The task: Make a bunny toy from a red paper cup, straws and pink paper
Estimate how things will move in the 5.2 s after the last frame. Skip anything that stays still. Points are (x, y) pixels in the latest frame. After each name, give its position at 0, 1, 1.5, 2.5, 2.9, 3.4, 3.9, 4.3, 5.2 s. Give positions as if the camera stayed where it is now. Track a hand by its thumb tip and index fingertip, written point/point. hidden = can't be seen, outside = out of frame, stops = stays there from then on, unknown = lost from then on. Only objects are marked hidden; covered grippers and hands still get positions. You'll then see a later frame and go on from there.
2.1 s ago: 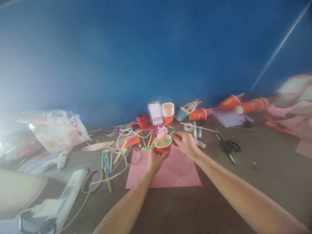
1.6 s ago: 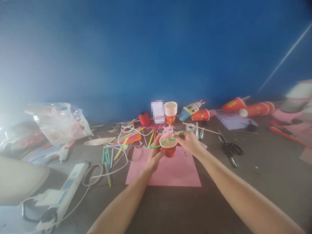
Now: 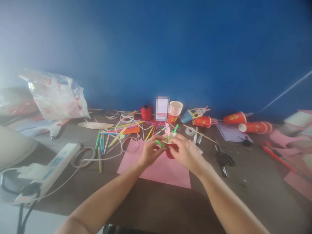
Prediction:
red paper cup bunny with green straw arms and pink face: (170, 145) (168, 143) (165, 145) (165, 148) (161, 145) stops
left hand: (166, 148)/(166, 147) (163, 143)/(164, 141) (156, 136)/(157, 136) (157, 137)/(157, 137) (153, 134)/(155, 134) (162, 143)/(156, 131) (164, 147)/(158, 130) (165, 148)/(156, 128) (163, 149)/(165, 139)
right hand: (172, 146)/(167, 145) (169, 147)/(165, 145) (173, 141)/(169, 138) (176, 133)/(175, 137) (172, 136)/(172, 135) (172, 137)/(172, 139) (173, 137)/(172, 138) (172, 137)/(171, 138) (175, 134)/(172, 136)

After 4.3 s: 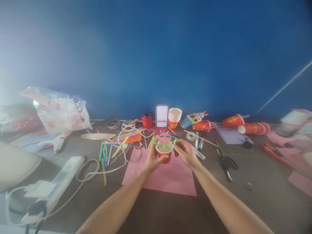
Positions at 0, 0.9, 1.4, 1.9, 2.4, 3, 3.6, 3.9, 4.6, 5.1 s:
red paper cup bunny with green straw arms and pink face: (164, 151) (166, 152) (160, 148) (156, 146) (153, 142) (154, 136) (154, 135) (155, 136) (156, 135) (160, 153)
black-handled scissors: (226, 161) (226, 161) (226, 161) (225, 158) (222, 154) (173, 148) (172, 151) (173, 151) (174, 149) (223, 156)
left hand: (168, 156)/(159, 137) (167, 157)/(168, 147) (157, 148)/(159, 144) (151, 141)/(158, 139) (147, 137)/(156, 136) (143, 130)/(154, 128) (149, 131)/(155, 129) (151, 132)/(156, 131) (150, 130)/(156, 129) (160, 152)/(162, 148)
right hand: (175, 145)/(173, 146) (178, 141)/(175, 143) (181, 138)/(181, 141) (227, 161)/(230, 164) (223, 157)/(221, 155) (177, 154)/(178, 151) (170, 157)/(176, 157) (170, 156)/(177, 158) (172, 154)/(179, 157) (221, 159)/(228, 161)

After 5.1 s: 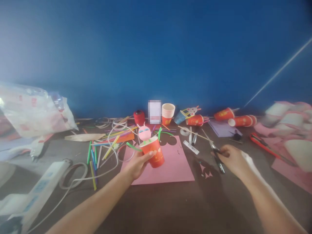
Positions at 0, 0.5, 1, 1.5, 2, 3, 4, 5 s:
red paper cup bunny with green straw arms and pink face: (153, 151) (150, 161) (153, 152) (162, 153) (164, 151) (164, 152) stops
black-handled scissors: (215, 150) (224, 161) (217, 156) stops
left hand: (153, 151)/(155, 147) (153, 169)/(155, 154) (151, 157)/(157, 148) (164, 162)/(166, 144) (161, 162)/(159, 140) (164, 162)/(162, 141) (163, 158)/(158, 140) (163, 160)/(156, 139)
right hand: (214, 153)/(220, 154) (223, 164)/(231, 166) (217, 155)/(222, 156) (162, 160)/(164, 139) (163, 159)/(166, 141) (163, 156)/(165, 141) (174, 145)/(173, 149) (173, 148)/(169, 149)

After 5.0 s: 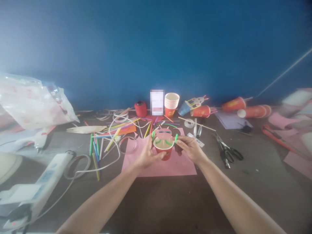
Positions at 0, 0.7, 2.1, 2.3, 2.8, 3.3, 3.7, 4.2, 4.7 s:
left hand: (166, 153)/(157, 132) (169, 155)/(162, 135) (166, 148)/(166, 141) (164, 148)/(166, 142) (163, 149)/(166, 142) (165, 147)/(167, 143) (165, 144)/(167, 142) (165, 141)/(165, 139) (166, 141)/(165, 137)
right hand: (176, 141)/(172, 142) (174, 145)/(174, 149) (172, 146)/(172, 147) (172, 146)/(172, 146) (172, 148)/(170, 149) (168, 145)/(167, 140) (165, 142)/(162, 141) (164, 136)/(162, 136) (164, 136)/(162, 132)

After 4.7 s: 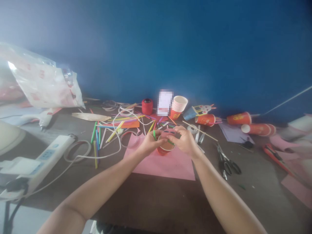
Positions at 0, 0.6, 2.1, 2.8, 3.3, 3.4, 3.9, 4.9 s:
red paper cup bunny with green straw arms and pink face: (165, 146) (165, 146) (165, 144) (165, 144) (166, 140) (166, 140) (166, 139) (182, 126)
left hand: (169, 141)/(169, 137) (168, 141)/(167, 135) (155, 134)/(154, 132) (155, 133)/(156, 133) (156, 134)/(157, 134) (156, 134)/(157, 134) (156, 135)/(158, 129) (164, 149)/(166, 136)
right hand: (168, 135)/(166, 131) (169, 136)/(166, 131) (177, 139)/(178, 135) (176, 135)/(176, 134) (176, 135)/(177, 134) (176, 135)/(176, 134) (176, 135)/(176, 134) (178, 131)/(179, 128)

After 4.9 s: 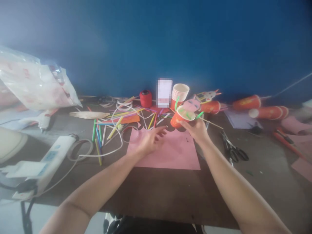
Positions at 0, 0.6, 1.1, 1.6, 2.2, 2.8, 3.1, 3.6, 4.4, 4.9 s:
red paper cup bunny with green straw arms and pink face: (183, 118) (178, 118) (177, 118) (187, 116) (186, 115) (191, 104) (182, 110) (181, 111) (183, 108) (184, 109)
left hand: (166, 143)/(167, 129) (174, 172)/(181, 151) (173, 172)/(180, 151) (174, 172)/(179, 150) (173, 172)/(179, 150) stops
right hand: (180, 123)/(180, 120) (176, 126)/(181, 119) (184, 129)/(183, 131) (183, 123)/(187, 114) (189, 121)/(187, 117) (194, 110)/(192, 108) (184, 117)/(181, 118) (185, 114)/(183, 113) (186, 113)/(185, 110) (196, 134)/(192, 132)

